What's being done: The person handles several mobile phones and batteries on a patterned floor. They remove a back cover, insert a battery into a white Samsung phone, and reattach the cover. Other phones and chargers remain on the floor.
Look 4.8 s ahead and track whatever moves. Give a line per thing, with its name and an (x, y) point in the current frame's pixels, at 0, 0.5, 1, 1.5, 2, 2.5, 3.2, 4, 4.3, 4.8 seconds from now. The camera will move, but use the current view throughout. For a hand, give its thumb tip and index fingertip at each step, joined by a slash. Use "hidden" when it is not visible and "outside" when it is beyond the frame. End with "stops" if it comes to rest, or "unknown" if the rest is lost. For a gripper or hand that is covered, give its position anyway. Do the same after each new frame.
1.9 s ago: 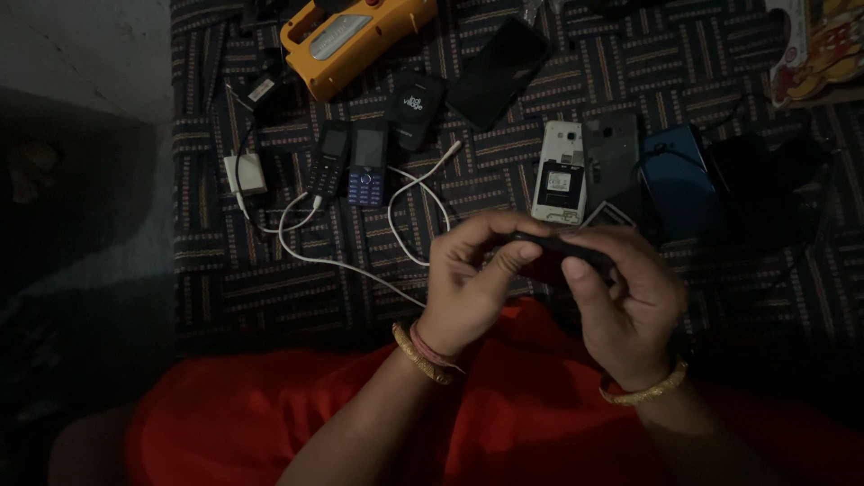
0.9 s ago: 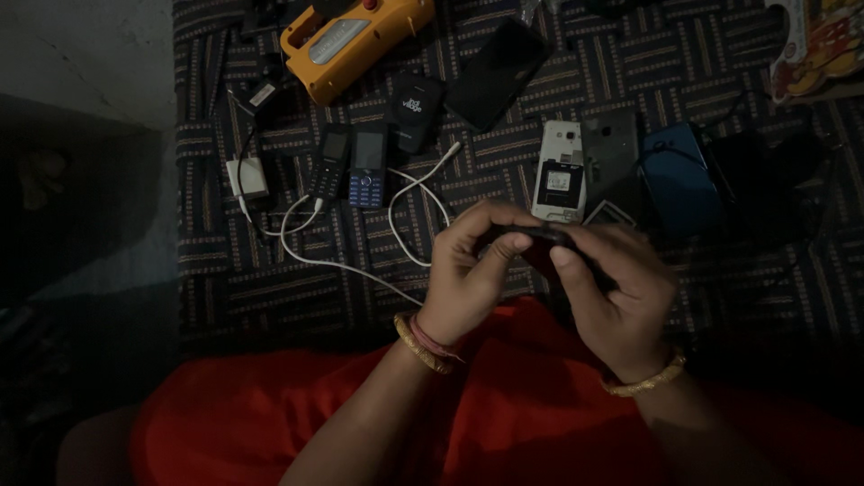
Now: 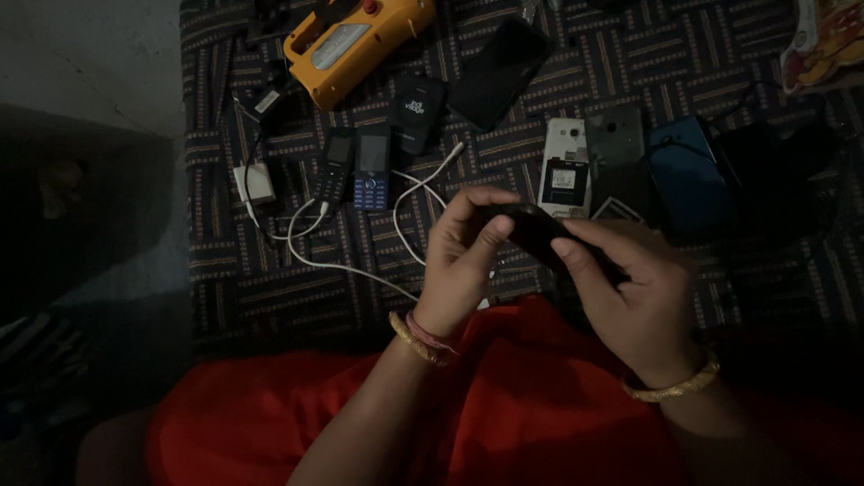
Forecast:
black smartphone: (553, 243) (545, 244) (540, 227) (544, 231) (548, 230) (561, 235) (563, 221) (576, 238) (564, 241) (567, 247)
left hand: (510, 217)/(515, 201) (519, 228)/(522, 214) (467, 202)/(472, 199) (473, 208)/(480, 204) (488, 214)/(489, 205) (537, 237)/(537, 217) (498, 219)/(500, 207) (546, 248)/(551, 226) (546, 244)/(551, 231) (549, 251)/(552, 243)
right hand: (562, 245)/(562, 223) (553, 247)/(556, 224) (573, 238)/(575, 213) (577, 235)/(586, 219) (565, 240)/(579, 216) (585, 224)/(590, 220) (618, 219)/(623, 198) (584, 235)/(591, 219) (572, 242)/(580, 220) (575, 242)/(582, 228)

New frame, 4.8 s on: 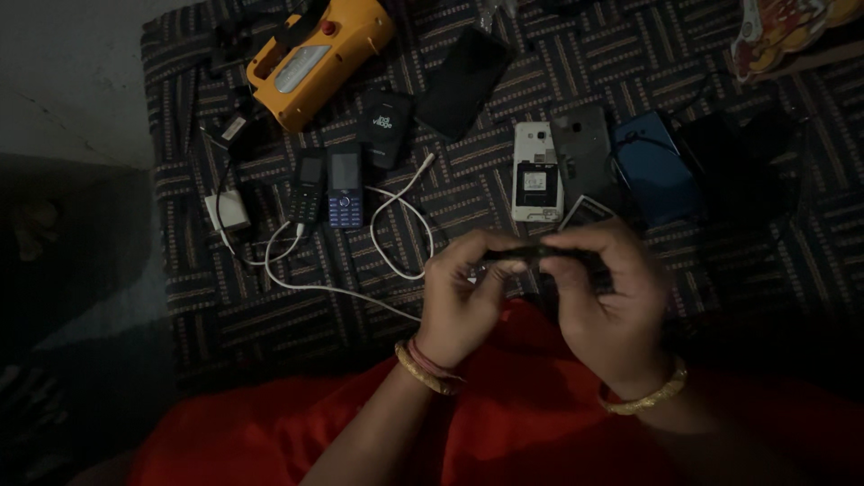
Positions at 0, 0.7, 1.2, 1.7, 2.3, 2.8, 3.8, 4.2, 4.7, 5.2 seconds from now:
black smartphone: (537, 257) (539, 246) (539, 251) (514, 229) (514, 235) (526, 223) (513, 217) (513, 216) (515, 215) (508, 228)
left hand: (522, 260)/(524, 252) (514, 254)/(510, 243) (516, 257)/(514, 250) (489, 238)/(491, 226) (489, 232)/(494, 224) (506, 240)/(505, 227) (461, 210)/(465, 194) (457, 211)/(451, 170) (448, 210)/(451, 171) (438, 205)/(466, 190)
right hand: (544, 252)/(549, 238) (549, 254)/(554, 232) (550, 255)/(557, 238) (546, 226)/(533, 205) (533, 234)/(528, 204) (551, 221)/(542, 200) (555, 225)/(553, 230) (546, 226)/(535, 225) (546, 223)/(536, 222) (546, 243)/(546, 221)

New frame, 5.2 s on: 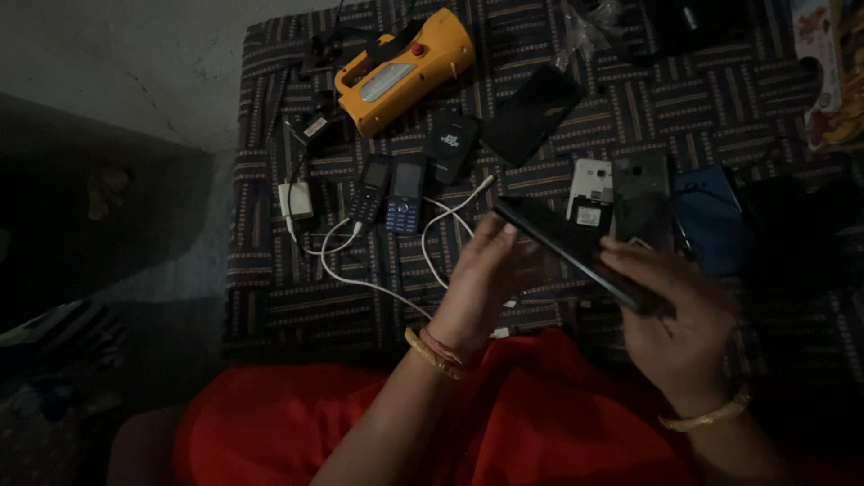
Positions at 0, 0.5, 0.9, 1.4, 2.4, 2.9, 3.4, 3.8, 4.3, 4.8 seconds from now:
black smartphone: (574, 254) (538, 252) (550, 259) (565, 264) (823, 215) (612, 230) (558, 248) (535, 234) (533, 231) (558, 244)
black phone case with colorful back: (788, 227) (788, 227) (788, 227) (788, 227) (788, 227) (788, 227) (788, 227) (788, 227) (804, 222) (830, 152)
left hand: (510, 224)/(534, 214) (505, 227)/(537, 233) (528, 235)/(546, 256) (563, 256)/(578, 253) (448, 209)/(475, 212) (511, 229)/(534, 234) (543, 230)/(527, 254) (506, 223)/(512, 236) (508, 209)/(513, 225) (524, 218)/(527, 238)
right hand: (611, 273)/(614, 252) (617, 303)/(568, 262) (607, 260)/(596, 248) (584, 266)/(564, 254) (857, 240)/(854, 223) (634, 233)/(613, 236) (670, 232)/(655, 225) (803, 253)/(778, 253) (847, 256)/(828, 255) (817, 223)/(847, 227)

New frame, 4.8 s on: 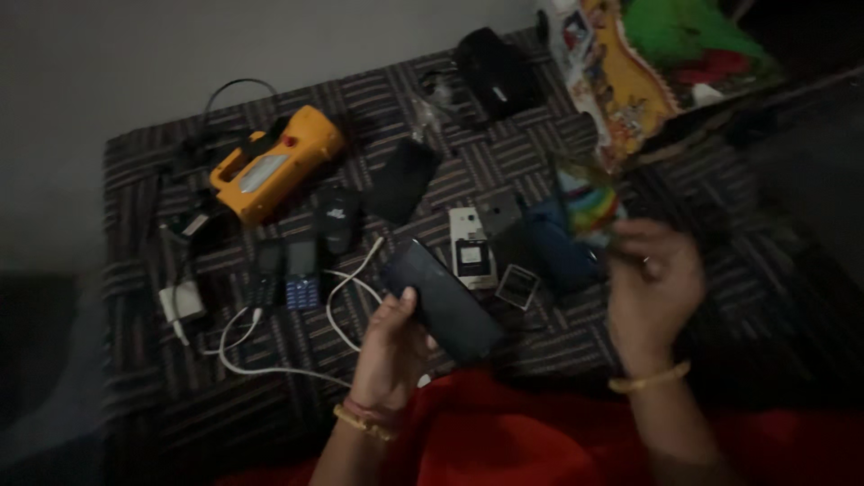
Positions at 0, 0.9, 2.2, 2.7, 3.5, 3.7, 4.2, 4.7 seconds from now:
black smartphone: (441, 301) (475, 337) (476, 329) (473, 330) (463, 330) (464, 330) (459, 328) (460, 322)
black phone case with colorful back: (589, 203) (508, 320) (473, 319) (467, 323) (453, 326) stops
left hand: (407, 284)/(414, 301) (451, 314)/(468, 308) (457, 314)/(463, 294) (438, 303)/(433, 272) (429, 301)/(434, 286) (433, 302)/(435, 287) (439, 308)/(438, 294) (448, 314)/(447, 299)
right hand: (610, 246)/(625, 246) (510, 279)/(508, 260) (492, 301)/(487, 294) (489, 300)/(484, 291) (478, 311)/(477, 300) (478, 312)/(478, 301) (481, 310)/(475, 302) (490, 311)/(483, 307)

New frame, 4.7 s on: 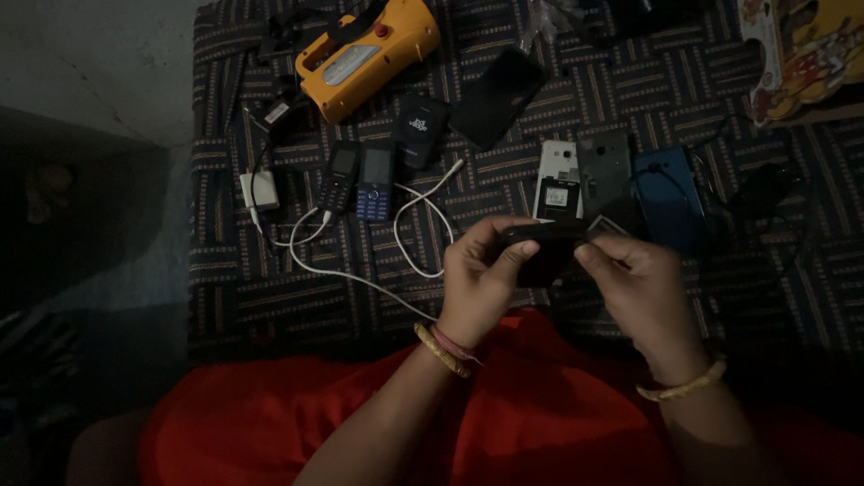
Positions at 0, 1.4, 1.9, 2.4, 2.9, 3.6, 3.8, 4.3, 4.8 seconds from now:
black smartphone: (544, 255) (558, 255) (561, 252) (562, 251) (565, 250) (560, 235) (561, 240) (557, 248) (569, 246)
black phone case with colorful back: (544, 251) (558, 251) (561, 250) (562, 249) (566, 247) (561, 232) (561, 237) (557, 246) (569, 243)
left hand: (535, 242)/(536, 226) (538, 246)/(539, 232) (540, 246)/(541, 234) (545, 247)/(545, 234) (549, 248)/(554, 236) (528, 230)/(526, 217) (534, 233)/(536, 220) (543, 241)/(542, 229) (536, 237)/(533, 226)
right hand: (580, 249)/(572, 244) (586, 249)/(572, 226) (585, 246)/(572, 229) (591, 246)/(575, 230) (597, 240)/(585, 230) (580, 237)/(583, 215) (590, 238)/(589, 228) (572, 245)/(574, 227) (598, 238)/(600, 225)

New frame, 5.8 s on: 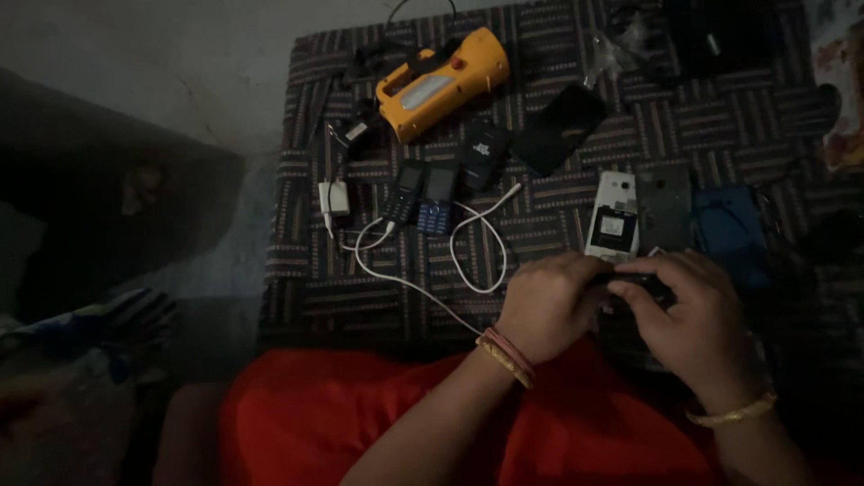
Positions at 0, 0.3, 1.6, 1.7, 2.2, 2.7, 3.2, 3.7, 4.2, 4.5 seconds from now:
black smartphone: (626, 286) (637, 282) (634, 268) (633, 267) (625, 276) (624, 278) (595, 250) (591, 238) (627, 286) (594, 249)
black phone case with colorful back: (626, 283) (637, 279) (634, 265) (633, 264) (625, 273) (624, 274) (595, 250) (591, 238) (627, 283) (594, 249)
left hand: (599, 292)/(606, 271) (597, 286)/(605, 274) (606, 271)/(600, 259) (605, 267)/(600, 255) (617, 268)/(621, 250) (604, 273)/(614, 250) (532, 226)/(535, 219) (522, 224)/(529, 220) (592, 253)/(596, 247) (530, 219)/(542, 216)
right hand: (612, 284)/(622, 269) (618, 280)/(630, 258) (659, 261)/(658, 245) (658, 262)/(656, 245) (634, 269)/(634, 256) (623, 268)/(627, 253) (626, 267)/(624, 253) (651, 248)/(635, 252) (655, 248)/(632, 251) (651, 244)/(631, 258)

